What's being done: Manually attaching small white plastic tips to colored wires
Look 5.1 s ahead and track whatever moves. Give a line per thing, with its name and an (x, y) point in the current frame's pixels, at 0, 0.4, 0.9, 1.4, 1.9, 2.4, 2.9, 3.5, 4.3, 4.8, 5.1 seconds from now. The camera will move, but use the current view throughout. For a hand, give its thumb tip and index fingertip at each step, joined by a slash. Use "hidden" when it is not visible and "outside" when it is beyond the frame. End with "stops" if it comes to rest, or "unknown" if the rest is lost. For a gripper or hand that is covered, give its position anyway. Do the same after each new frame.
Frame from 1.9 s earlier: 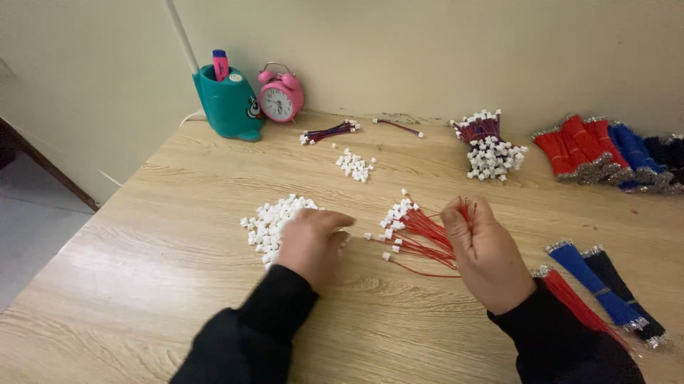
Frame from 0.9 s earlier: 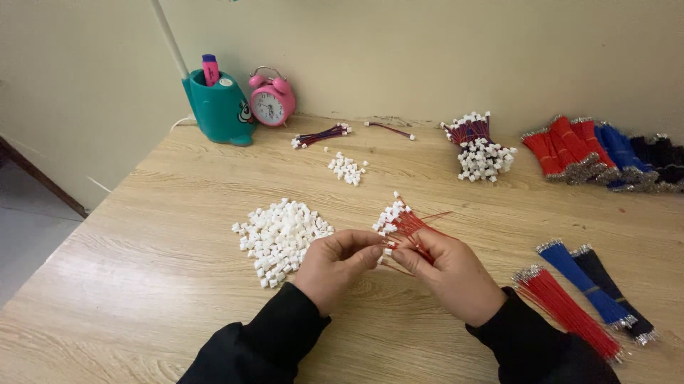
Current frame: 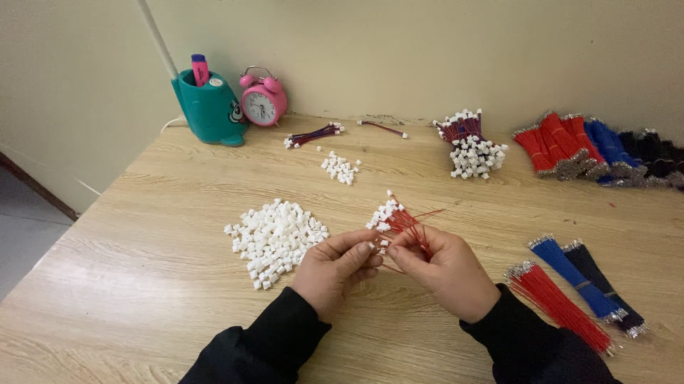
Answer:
bunch of red wires: (417, 241) (416, 241) (419, 242) (414, 246) (408, 251) (416, 238) (416, 230) (411, 248) (414, 243) (415, 244) (412, 248)
left hand: (367, 249)/(373, 236) (371, 247)/(364, 237) (370, 256)/(376, 240) (371, 257)/(377, 241) (374, 257)/(379, 244) (319, 227)/(325, 217) (331, 245)/(326, 246) (371, 251)/(377, 245) (373, 255)/(380, 244) (367, 253)/(371, 243) (367, 252)/(374, 244)
right hand: (392, 251)/(395, 256) (391, 251)/(396, 257) (395, 252)/(397, 259) (392, 254)/(394, 263) (389, 255)/(408, 270) (401, 237)/(416, 255) (398, 236)/(400, 225) (391, 251)/(392, 258) (391, 251)/(395, 255) (392, 252)/(397, 258) (392, 258)/(398, 264)

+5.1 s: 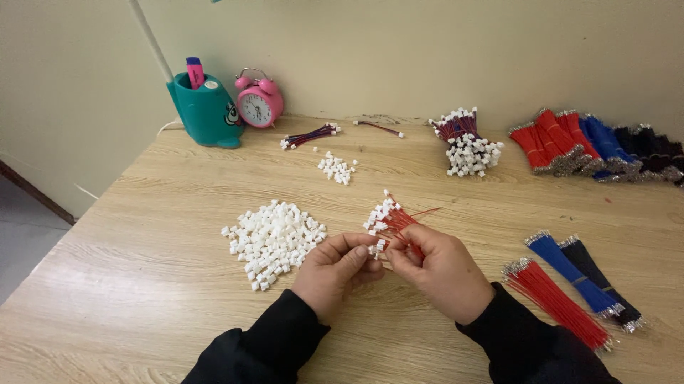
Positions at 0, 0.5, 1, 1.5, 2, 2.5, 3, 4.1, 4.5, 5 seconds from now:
bunch of red wires: (409, 246) (403, 252) (410, 233) (411, 228) (409, 240) (405, 249) (408, 246) (405, 254) stops
left hand: (365, 251)/(372, 243) (369, 253)/(374, 246) (326, 234)/(324, 224) (336, 248)/(332, 233) (337, 234)/(332, 240) (372, 247)/(372, 247) (369, 247)/(372, 241) (363, 242)/(365, 247) stops
right hand: (390, 256)/(396, 263) (387, 257)/(391, 261) (404, 233)/(398, 230) (403, 232)/(405, 241) (397, 239)/(397, 248) (389, 248)/(390, 256) (389, 248)/(389, 251) (389, 257)/(391, 258) stops

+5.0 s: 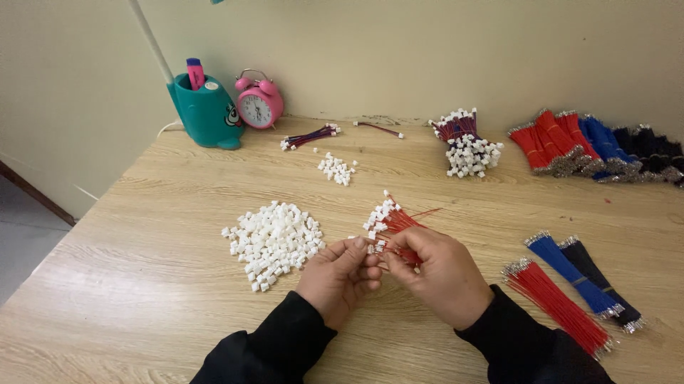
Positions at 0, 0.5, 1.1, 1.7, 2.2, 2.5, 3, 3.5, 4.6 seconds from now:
bunch of red wires: (405, 255) (402, 259) (408, 236) (408, 238) (411, 250) (411, 252) (408, 254) (406, 251) (415, 226)
small white plastic connector: hidden hidden hidden (351, 239) (373, 249) (370, 251) (372, 253) (372, 253) hidden
left hand: (363, 242)/(367, 250) (368, 245)/(371, 250) (322, 226)/(323, 217) (353, 244)/(348, 241) (367, 252)/(368, 245) (362, 251)/(373, 242) (365, 254)/(377, 245) (364, 254)/(370, 246) (319, 246)/(318, 232)
right hand: (390, 258)/(391, 260) (393, 264)/(392, 261) (396, 238)/(396, 242) (396, 239)/(398, 246) (389, 253)/(391, 260) (390, 255)/(391, 261) (392, 259)/(391, 261) (391, 259)/(391, 264) (409, 225)/(401, 225)

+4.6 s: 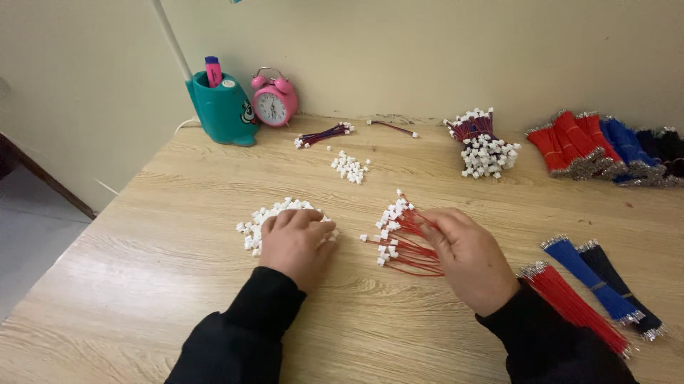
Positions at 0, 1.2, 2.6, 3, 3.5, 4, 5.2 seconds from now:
bunch of red wires: (430, 225) (422, 250) (421, 246) (420, 248) (413, 252) (426, 233) (420, 248)
left hand: (331, 243)/(331, 229) (390, 252)/(393, 253) (377, 243)/(384, 235) (378, 244)/(382, 242) (381, 249)/(380, 243) (335, 229)/(338, 220) (375, 254)/(373, 255)
right hand: (424, 223)/(415, 224) (401, 253)/(403, 253) (402, 249)/(404, 253) (404, 251)/(404, 255) (403, 259)/(403, 262) (420, 230)/(415, 232) (399, 249)/(400, 254)

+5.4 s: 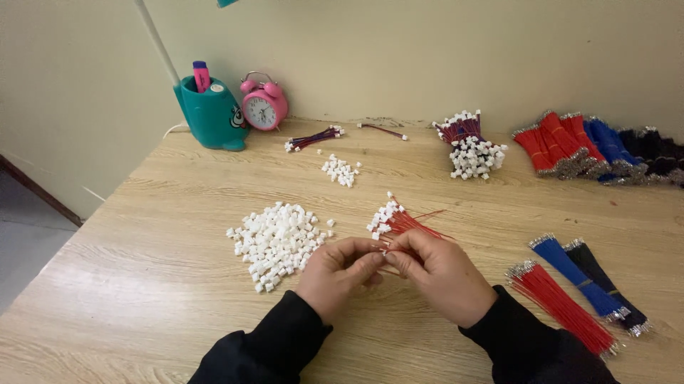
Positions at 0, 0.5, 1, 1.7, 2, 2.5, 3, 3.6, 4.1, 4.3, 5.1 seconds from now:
bunch of red wires: (408, 254) (409, 251) (410, 250) (413, 250) (414, 252) (407, 257) (404, 255) (413, 234) (408, 235) (409, 246) (408, 249)
small white plastic connector: hidden hidden hidden hidden hidden hidden hidden hidden hidden (367, 244) (381, 246)
left hand: (381, 257)/(386, 250) (379, 253)/(382, 254) (374, 257)/(374, 243) (369, 257)/(368, 236) (370, 258)/(368, 237) (374, 260)/(372, 241) (376, 260)/(375, 244) (320, 231)/(324, 222) (347, 243)/(347, 241) (370, 251)/(368, 244) (373, 249)/(378, 250)
right hand: (388, 256)/(392, 262) (391, 252)/(390, 254) (391, 253)/(388, 255) (392, 253)/(392, 257) (392, 255)/(393, 257) (394, 261)/(397, 262) (391, 259)/(395, 265) (410, 237)/(406, 234) (401, 237)/(405, 245) (396, 242)/(400, 250) (383, 261)/(385, 242)

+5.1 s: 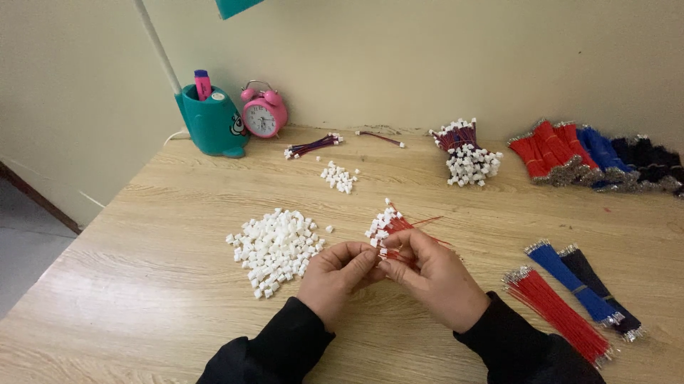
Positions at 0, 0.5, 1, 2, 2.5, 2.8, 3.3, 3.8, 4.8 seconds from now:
bunch of red wires: (406, 255) (409, 258) (406, 261) (406, 238) (405, 255) (403, 252) (401, 258) (401, 263) hidden
small white plastic connector: (329, 228) (329, 228) (329, 228) (353, 240) (366, 245) (369, 248) (372, 251) (376, 253) hidden
left hand: (372, 255)/(376, 256) (363, 255)/(367, 242) (369, 259)/(369, 246) (340, 231)/(331, 239) (359, 247)/(371, 237) (362, 252)/(363, 242) (365, 250)/(366, 243) (369, 250)/(368, 247) (362, 244)/(359, 230)
right hand: (382, 266)/(383, 248) (389, 258)/(389, 262) (393, 264)/(394, 272) (398, 244)/(399, 235) (392, 255)/(390, 256) (396, 252)/(388, 249) (392, 259)/(391, 266) (392, 262)/(397, 269) (391, 246)/(388, 240)

